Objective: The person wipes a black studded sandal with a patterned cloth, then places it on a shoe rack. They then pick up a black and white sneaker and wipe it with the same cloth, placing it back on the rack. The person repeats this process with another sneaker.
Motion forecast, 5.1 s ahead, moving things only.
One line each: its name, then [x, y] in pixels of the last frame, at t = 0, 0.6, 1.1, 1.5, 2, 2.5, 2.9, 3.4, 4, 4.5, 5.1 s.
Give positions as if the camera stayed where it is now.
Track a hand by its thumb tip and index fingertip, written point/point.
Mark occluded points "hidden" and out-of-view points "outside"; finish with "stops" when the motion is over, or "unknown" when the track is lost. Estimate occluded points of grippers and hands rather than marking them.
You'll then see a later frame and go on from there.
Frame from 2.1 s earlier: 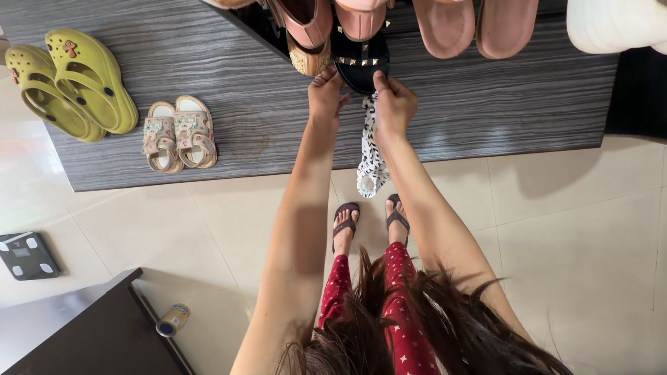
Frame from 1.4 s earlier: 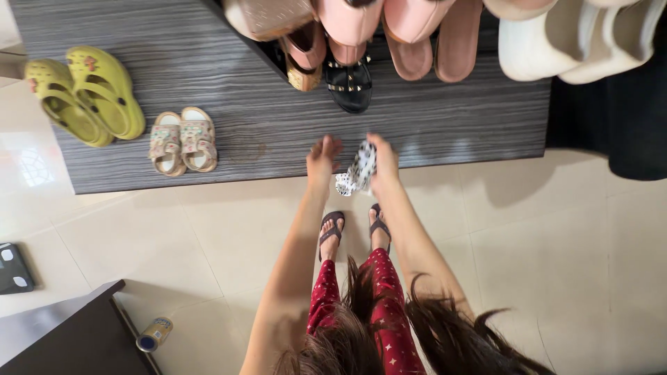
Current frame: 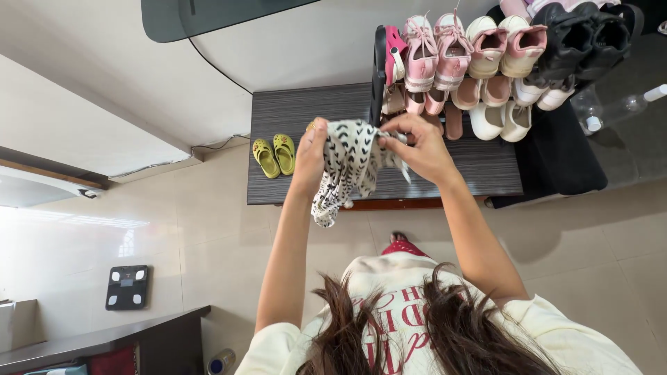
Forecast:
white cloth with black pattern: [347, 161] [362, 91] [351, 55] [340, 33] [384, 63] [421, 76] [403, 65] [367, 157] [371, 171] [516, 151] outside
black sneaker with white stripes: outside outside outside outside outside outside outside [328, 55] [315, 134] [422, 186] [616, 242]
left hand: [320, 122]/[335, 135] [310, 65]/[297, 46] [295, 60]/[275, 64] [260, 6]/[239, 39] outside outside [380, 24]/[376, 16] [371, 144]/[355, 126] [300, 179]/[295, 163] [379, 208]/[384, 183] [530, 218]/[517, 209]
right hand: [381, 143]/[382, 133] [379, 60]/[364, 47] [401, 4]/outside [376, 29]/[369, 16] [429, 18]/[410, 16] [462, 34]/[448, 31] [407, 16]/[404, 10] [349, 117]/[343, 84] [362, 184]/[360, 143] [489, 189]/[476, 174] outside

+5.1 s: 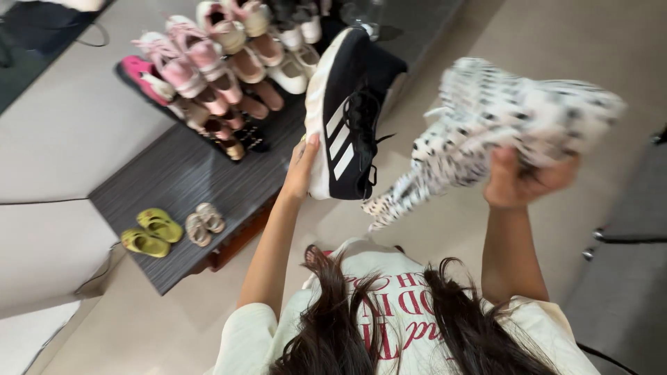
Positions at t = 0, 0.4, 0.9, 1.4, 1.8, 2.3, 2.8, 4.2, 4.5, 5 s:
white cloth with black pattern: [500, 120] [531, 64] [518, 117] [564, 83] [648, 32] outside [574, 39] [408, 104] [430, 130] [416, 121]
black sneaker with white stripes: [349, 112] [472, 148] [549, 46] [604, 1] outside outside outside [352, 73] [325, 64] [348, 42]
left hand: [317, 137]/[321, 135] [456, 131]/[449, 116] [489, 85]/[488, 76] [534, 33]/[534, 34] [590, 20]/[587, 9] [613, 4]/outside outside [312, 112]/[331, 92] [289, 105]/[296, 94] [309, 89]/[314, 79]
right hand: [505, 151]/[531, 124] [493, 96]/[534, 66] [470, 142]/[485, 130] [505, 94]/[528, 83] outside outside [531, 81]/[546, 54] [413, 96]/[395, 87] [439, 93]/[424, 89] [426, 129]/[406, 119]

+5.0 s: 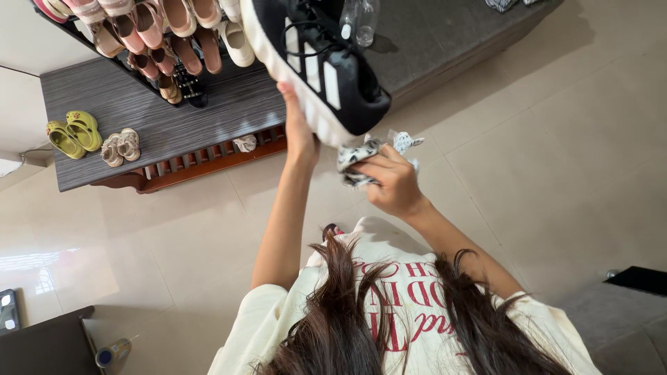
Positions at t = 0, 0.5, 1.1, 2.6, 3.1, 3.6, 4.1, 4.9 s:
white cloth with black pattern: [367, 159] [389, 183] [367, 170] [362, 154] [368, 125] [364, 102] [392, 162] [311, 186]
black sneaker with white stripes: [315, 57] [341, 84] [347, 74] [328, 84] [329, 95] [351, 116] [347, 102] [295, 202]
left hand: [279, 87]/[301, 79] [305, 100]/[321, 96] [338, 124]/[313, 78] [307, 127]/[311, 100] [299, 128]/[306, 103] [328, 142]/[337, 125] [350, 136]/[321, 132] [301, 226]/[301, 230]
right hand: [375, 171]/[356, 153] [375, 130]/[378, 110] [371, 131]/[383, 112] [337, 64]/[341, 19] [377, 97]/[381, 68] [359, 139]/[341, 97] [364, 129]/[356, 83] [305, 200]/[297, 194]

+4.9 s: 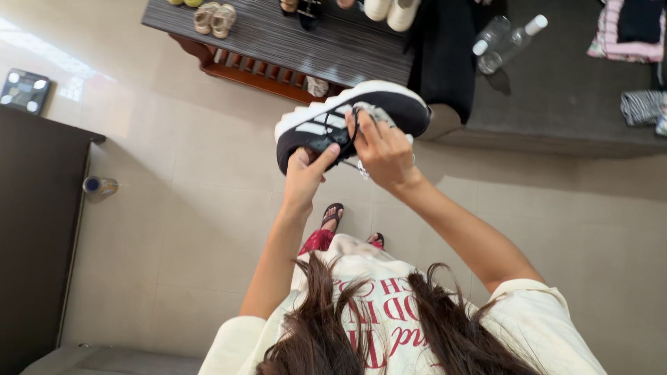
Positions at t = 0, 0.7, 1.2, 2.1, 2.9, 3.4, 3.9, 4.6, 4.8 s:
white cloth with black pattern: [373, 120] [281, 123] [256, 43] outside outside outside outside outside outside
black sneaker with white stripes: [346, 123] [258, 102] [216, 71] outside outside outside outside outside outside
left hand: [336, 147]/[331, 150] [247, 125]/[249, 122] [217, 89]/[222, 102] outside outside outside outside outside outside
right hand: [358, 127]/[356, 116] [298, 109]/[272, 67] [269, 58]/[238, 32] outside outside outside outside outside outside

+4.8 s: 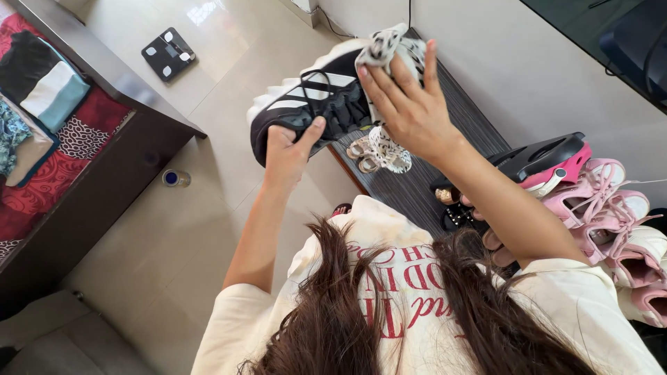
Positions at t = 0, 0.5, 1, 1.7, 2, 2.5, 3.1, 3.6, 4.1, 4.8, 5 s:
white cloth with black pattern: [389, 60] [378, 69] [367, 66] [398, 68] [449, 100] [472, 112] [438, 79] [470, 134] [460, 98] [466, 85] [470, 79]
black sneaker with white stripes: [318, 104] [311, 115] [311, 113] [348, 105] [365, 107] [364, 105] [369, 116] [387, 113] [388, 114] [382, 92] [388, 101]
left hand: [320, 117]/[312, 145] [321, 130]/[309, 155] [310, 129]/[312, 147] [327, 119]/[333, 123] [336, 125]/[341, 135] [344, 120]/[331, 147] [361, 127]/[342, 148] [362, 125]/[360, 142] [381, 123]/[359, 149] [374, 110]/[361, 134] [383, 118]/[373, 140]
right hand: [383, 100]/[365, 69] [379, 112]/[356, 78] [371, 109]/[354, 87] [411, 110]/[407, 100] [495, 75]/[496, 79] [464, 100]/[494, 72] [416, 145]/[426, 91] [510, 90]/[505, 83] [434, 153]/[437, 108] [436, 131]/[431, 99] [452, 129]/[447, 82]

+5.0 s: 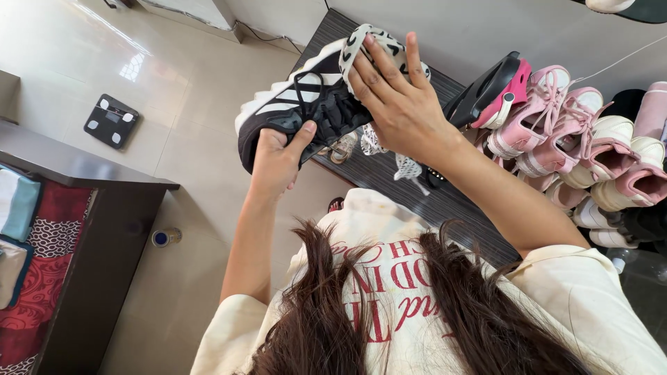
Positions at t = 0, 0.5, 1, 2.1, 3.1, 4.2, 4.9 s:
white cloth with black pattern: [375, 54] [379, 66] [375, 74] [371, 119] [410, 194] [587, 231] [488, 255]
black sneaker with white stripes: [307, 106] [322, 104] [319, 119] [317, 101] [371, 81] [551, 151] [586, 157]
left hand: [310, 124]/[310, 147] [307, 127]/[315, 138] [319, 136]/[314, 163] [303, 129]/[306, 141] [338, 115]/[345, 109] [497, 193]/[522, 206] [540, 173]/[555, 184]
right hand: [381, 106]/[355, 66] [381, 99]/[370, 92] [386, 128]/[348, 82] [362, 102]/[361, 55] [437, 196]/[437, 175] [524, 233]/[558, 212] [512, 276]/[503, 258]

